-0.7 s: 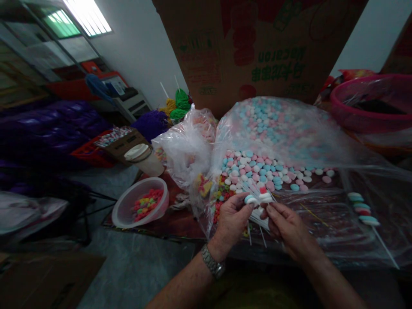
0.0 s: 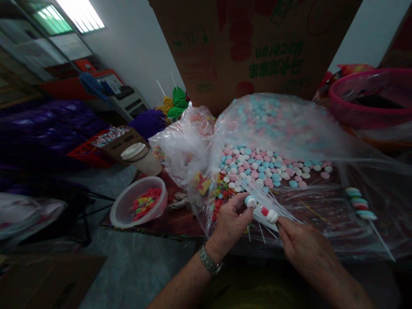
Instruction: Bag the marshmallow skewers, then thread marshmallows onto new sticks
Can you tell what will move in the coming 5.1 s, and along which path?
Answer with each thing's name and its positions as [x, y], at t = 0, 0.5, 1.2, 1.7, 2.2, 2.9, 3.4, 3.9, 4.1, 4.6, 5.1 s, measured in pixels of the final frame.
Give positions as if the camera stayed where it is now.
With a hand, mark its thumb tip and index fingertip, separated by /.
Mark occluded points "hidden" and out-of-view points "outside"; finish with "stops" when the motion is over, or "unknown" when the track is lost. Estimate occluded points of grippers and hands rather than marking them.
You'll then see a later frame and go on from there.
blue and white marshmallow skewer: [268, 215] [266, 217] [262, 216] [255, 212] [256, 211] [245, 220] [245, 222] [251, 216] [247, 215] [247, 217] [248, 212]
left hand: [253, 208]/[251, 196] [248, 204]/[249, 196] [249, 210]/[252, 199] [252, 210]/[247, 193] [254, 198]/[254, 201] [220, 203]/[220, 203] [233, 212]/[233, 211] [227, 193]/[228, 194] [230, 199]/[229, 200] [236, 209]/[238, 205] [241, 192]/[245, 195]
right hand: [282, 230]/[277, 232] [281, 232]/[275, 235] [277, 234]/[272, 237] [262, 221]/[258, 229] [261, 225]/[254, 229] [257, 235]/[255, 244] [262, 240]/[257, 246] [258, 227]/[255, 236] [257, 229]/[252, 235] [259, 231]/[254, 238] [258, 224]/[251, 232]

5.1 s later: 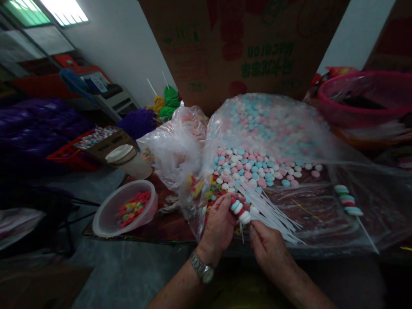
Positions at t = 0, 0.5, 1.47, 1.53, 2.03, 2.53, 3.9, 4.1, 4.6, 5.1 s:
blue and white marshmallow skewer: [242, 214] [268, 194] [283, 186] [286, 189] [258, 184] [253, 210] hidden [243, 215] stops
blue and white marshmallow piece: hidden hidden [213, 183] [213, 186] [247, 203] [229, 196] [211, 203] [221, 200] [222, 202] [225, 202]
left hand: [234, 194]/[238, 196] [234, 192]/[234, 187] [216, 183]/[217, 182] [215, 185]/[217, 182] [244, 196]/[247, 197] [236, 203]/[234, 195] [219, 207]/[219, 197] [220, 205]/[221, 196] [222, 208]/[225, 196] [225, 208]/[227, 197]
right hand: [251, 226]/[245, 235] [274, 204]/[269, 202] [287, 198]/[289, 196] [287, 200]/[287, 197] [252, 203]/[249, 197] [260, 221]/[254, 223] unknown

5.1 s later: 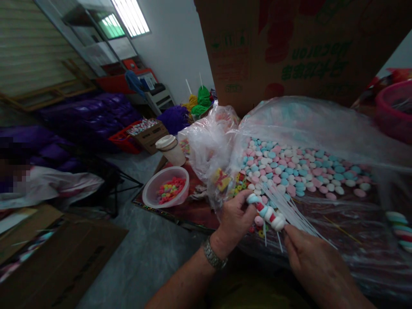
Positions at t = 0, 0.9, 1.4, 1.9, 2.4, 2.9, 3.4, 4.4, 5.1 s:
blue and white marshmallow skewer: [271, 216] hidden hidden [263, 204] [274, 208] [278, 214] [281, 213] [337, 208] [391, 223]

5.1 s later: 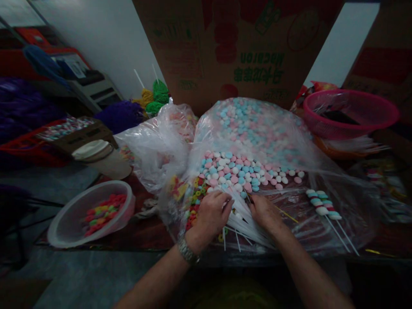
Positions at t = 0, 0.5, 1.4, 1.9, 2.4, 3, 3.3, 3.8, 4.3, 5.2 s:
pink and white marshmallow skewer: [248, 199] [275, 184] [266, 178] [253, 206] [243, 219] [235, 219] [238, 220] [230, 224] [223, 227] [215, 229]
pink and white marshmallow piece: hidden [248, 188] [223, 210] [236, 212] [229, 211] [229, 212] [224, 210] hidden hidden hidden
left hand: [234, 201]/[234, 203] [246, 189]/[249, 190] [228, 206]/[225, 205] [242, 218]/[240, 211] [233, 214]/[232, 207] [230, 219]/[233, 210] [228, 221]/[232, 211] [201, 218]/[204, 218] [195, 212]/[195, 213] [205, 228]/[207, 229]
right hand: [252, 204]/[249, 204] [270, 185]/[268, 186] [263, 184]/[261, 184] [237, 207]/[242, 212] [251, 231]/[241, 217] [243, 228]/[239, 222] [248, 233]/[242, 236] [238, 230]/[234, 233] [231, 236]/[227, 241] [224, 237]/[220, 244]

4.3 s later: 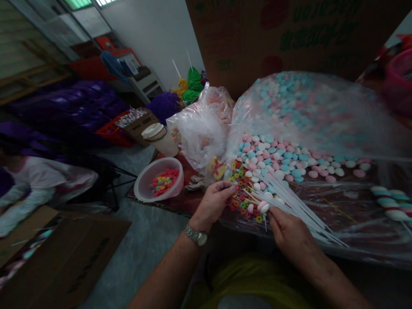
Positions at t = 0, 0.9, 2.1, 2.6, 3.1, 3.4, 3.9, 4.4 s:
pink and white marshmallow skewer: [263, 207] [257, 206] [294, 182] [290, 161] [292, 175] [299, 183] [327, 173] [340, 194]
white marshmallow: hidden hidden hidden [240, 168] [276, 181] [277, 185] [259, 176] [259, 192]
white marshmallow: hidden hidden hidden hidden [284, 185] [286, 190] [316, 186] [324, 205]
left hand: [237, 188]/[236, 190] [248, 203]/[250, 205] [248, 180]/[250, 173] [247, 170]/[247, 165] [275, 182]/[273, 179] [278, 185]/[275, 182] [270, 184]/[270, 182] [259, 196]/[263, 189]
right hand: [272, 216]/[266, 220] [266, 216]/[261, 221] [289, 191]/[286, 192] [283, 167]/[287, 170] [283, 184]/[285, 183] [289, 191]/[290, 186] [312, 183]/[316, 185] [326, 211]/[326, 203]

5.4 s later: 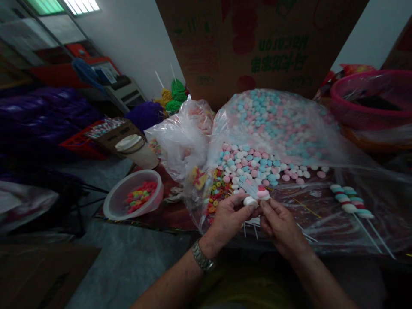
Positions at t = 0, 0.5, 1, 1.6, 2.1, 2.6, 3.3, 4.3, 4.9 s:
pink and white marshmallow skewer: [263, 194] [268, 219] [266, 219] [257, 215] [247, 213] [260, 211] [243, 223] [245, 225] [249, 222]
left hand: [258, 208]/[256, 199] [250, 207]/[249, 196] [244, 206]/[246, 196] [249, 215]/[256, 205] [242, 188]/[245, 190] [242, 204]/[242, 199] [227, 213]/[229, 212] [221, 213]/[225, 214] [231, 206]/[231, 202]
right hand: [262, 204]/[261, 214] [278, 231]/[272, 234] [276, 234]/[272, 237] [262, 231]/[256, 233] [254, 225]/[252, 240] [261, 224]/[260, 231] [254, 236]/[249, 240] [256, 238]/[253, 248] [260, 236]/[256, 244]

